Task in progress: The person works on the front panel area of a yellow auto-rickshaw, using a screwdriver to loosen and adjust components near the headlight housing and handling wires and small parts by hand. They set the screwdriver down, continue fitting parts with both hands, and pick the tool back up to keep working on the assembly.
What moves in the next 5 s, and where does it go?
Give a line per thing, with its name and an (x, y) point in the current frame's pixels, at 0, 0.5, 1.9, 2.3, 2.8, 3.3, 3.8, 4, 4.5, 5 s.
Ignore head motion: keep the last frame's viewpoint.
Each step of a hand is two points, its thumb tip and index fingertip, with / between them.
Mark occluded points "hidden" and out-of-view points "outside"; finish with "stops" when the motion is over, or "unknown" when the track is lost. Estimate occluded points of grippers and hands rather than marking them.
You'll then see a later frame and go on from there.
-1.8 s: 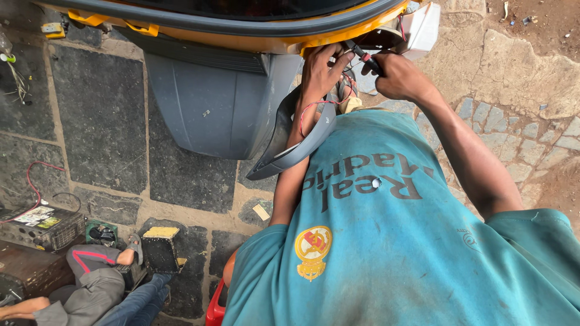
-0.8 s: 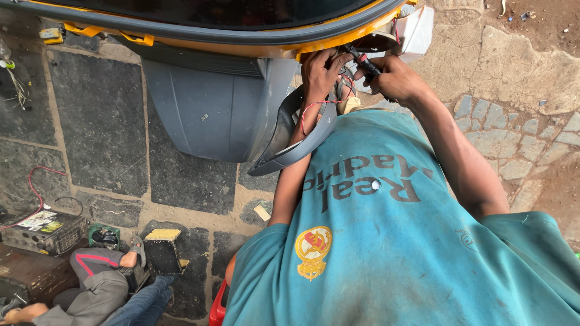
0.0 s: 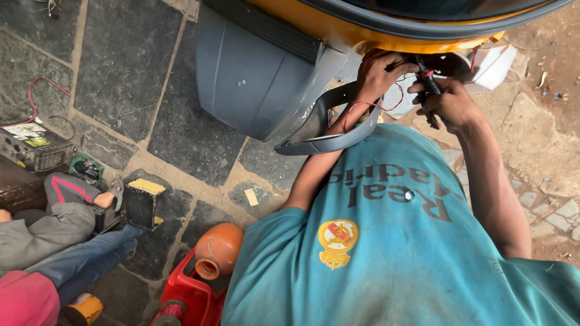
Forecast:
pliers with black and pink handles: (428, 76) (429, 73) (278, 58) (276, 53) (281, 62) stops
grey plastic headlight surround: (328, 136) (332, 134) (335, 151) (340, 154) (314, 139) (317, 135) (324, 135) stops
thin red and black wires: (373, 104) (377, 103) hidden (442, 54) (406, 81) (381, 106) (383, 102) (380, 103) stops
left hand: (423, 61)/(413, 61) (427, 55)/(417, 57) (440, 63)/(439, 32) (457, 59)/(447, 25) (413, 54)/(419, 43) (407, 54)/(413, 43) (413, 46)/(412, 38) (409, 46)/(408, 38) (409, 51)/(409, 45) (409, 52)/(408, 45)
right hand: (424, 108)/(413, 93) (429, 103)/(415, 88) (285, 77)/(284, 55) (291, 69)/(270, 49) (350, 111)/(348, 102) (416, 60)/(416, 52) (430, 46)/(426, 41) (425, 44)/(430, 41) (423, 44)/(418, 39) (420, 41)/(415, 36)

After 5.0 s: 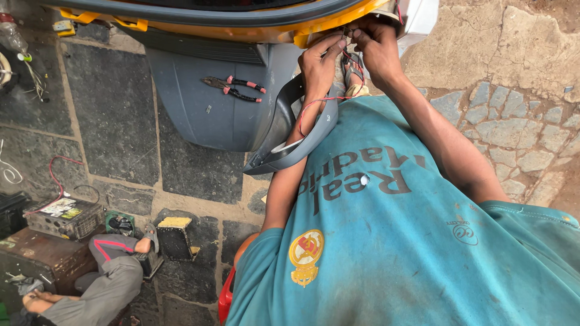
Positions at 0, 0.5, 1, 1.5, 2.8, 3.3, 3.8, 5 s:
left hand: (345, 39)/(343, 32) (344, 35)/(341, 32) (341, 33)/(338, 27) (344, 32)/(340, 25) (346, 33)/(345, 26) (349, 27)/(349, 22) (346, 31)/(343, 27) (354, 44)/(356, 23)

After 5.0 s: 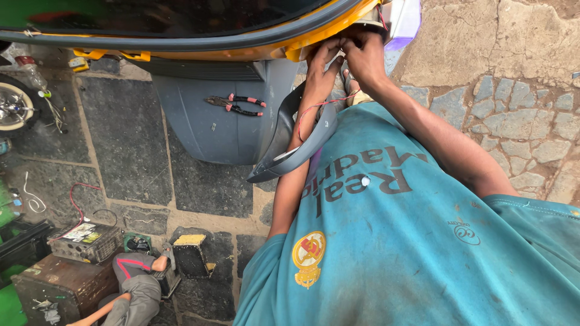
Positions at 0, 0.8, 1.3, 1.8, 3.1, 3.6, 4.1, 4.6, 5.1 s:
left hand: (345, 52)/(345, 32) (333, 37)/(332, 30) (330, 42)/(327, 36) (334, 39)/(334, 34) (335, 46)/(335, 32) (341, 39)/(339, 30) (341, 36)/(343, 31) (339, 43)/(335, 39) (336, 45)/(330, 32)
right hand: (341, 35)/(337, 32) (332, 33)/(324, 29) (335, 43)/(333, 39) (335, 47)/(338, 34) (332, 30)/(338, 35) (337, 29)/(340, 36) (336, 28)/(340, 34) (342, 40)/(342, 39) (336, 34)/(335, 38)

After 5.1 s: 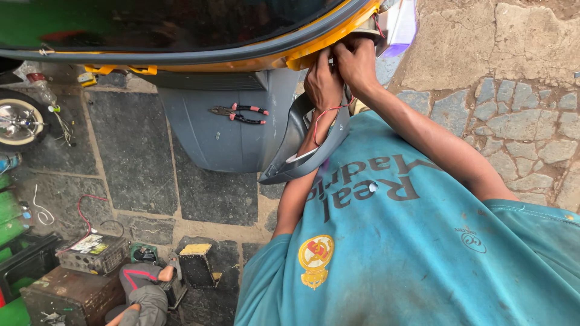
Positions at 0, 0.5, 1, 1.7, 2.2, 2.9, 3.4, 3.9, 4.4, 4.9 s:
pliers with black and pink handles: (237, 113) (237, 113) (237, 113) (237, 113) (237, 113) (236, 111) (237, 112) (287, 107) (372, 84) (358, 73)
grey plastic headlight surround: (304, 156) (304, 153) (306, 151) (304, 154) (303, 152) (321, 148) (310, 156) (303, 150) (300, 152) (298, 153)
thin red and black wires: (335, 108) (334, 106) (335, 105) (334, 108) (331, 106) (340, 103) (348, 100) (339, 106) (332, 111) (328, 110)
left hand: (337, 53)/(330, 40) (338, 48)/(330, 42) (333, 49)/(316, 44) (334, 50)/(330, 45) (335, 49)/(332, 44) (227, 199)/(227, 192) (265, 72)/(265, 67) (333, 48)/(336, 46) (332, 59)/(333, 51) (330, 61)/(330, 54)
right hand: (337, 42)/(336, 46) (333, 43)/(329, 45) (323, 41)/(322, 39) (336, 44)/(334, 41) (340, 46)/(337, 44) (266, 136)/(264, 120) (247, 119)/(232, 108) (326, 126)/(298, 112) (389, 115)/(376, 96) (371, 101)/(364, 86)

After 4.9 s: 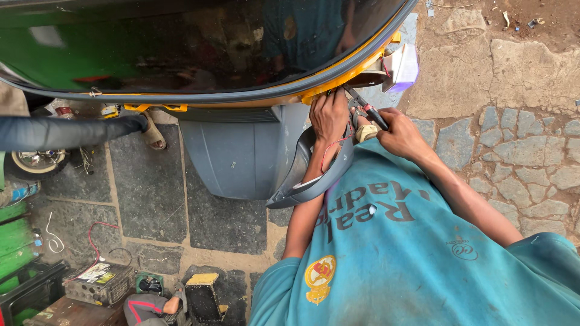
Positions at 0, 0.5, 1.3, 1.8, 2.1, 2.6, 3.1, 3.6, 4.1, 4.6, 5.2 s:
pliers with black and pink handles: (368, 108) (367, 103) (369, 104) (370, 101) (368, 105) (372, 101) (371, 97) (372, 100) (382, 102) (374, 100) (374, 101)
right hand: (381, 132)/(373, 119) (386, 127)/(378, 125) (384, 126)/(375, 113) (389, 123)/(379, 121) (382, 132)/(368, 124) (387, 122)/(377, 108) (390, 118)/(382, 104) (394, 117)/(384, 116) (395, 129)/(378, 115) (395, 118)/(384, 106) (386, 126)/(376, 122)

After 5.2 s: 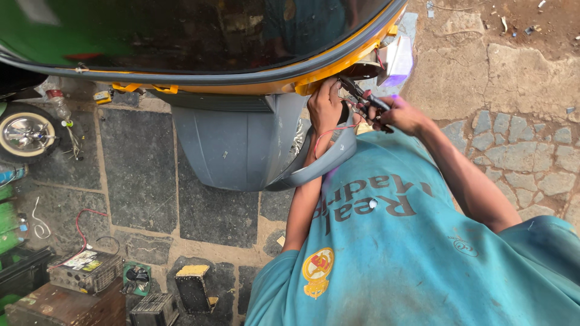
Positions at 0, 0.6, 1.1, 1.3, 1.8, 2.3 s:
pliers with black and pink handles: (367, 96) (365, 93) (363, 94) (366, 97) (392, 109) (364, 128)
grey plastic headlight surround: (311, 167) (306, 168) (307, 170) (313, 166) (308, 171) (303, 178)
thin red and black wires: (338, 129) (337, 129) (337, 129) (337, 127) (333, 132) (327, 141)
left hand: (338, 80)/(337, 76) (337, 87)/(336, 80) (335, 83)/(335, 76) (338, 80)/(337, 77) (338, 86)/(331, 74) (330, 106)/(332, 100)
right hand: (378, 122)/(368, 118) (365, 115)/(370, 101) (385, 113)/(377, 108) (377, 123)/(367, 119) (400, 135)/(382, 117) (381, 147)/(366, 138)

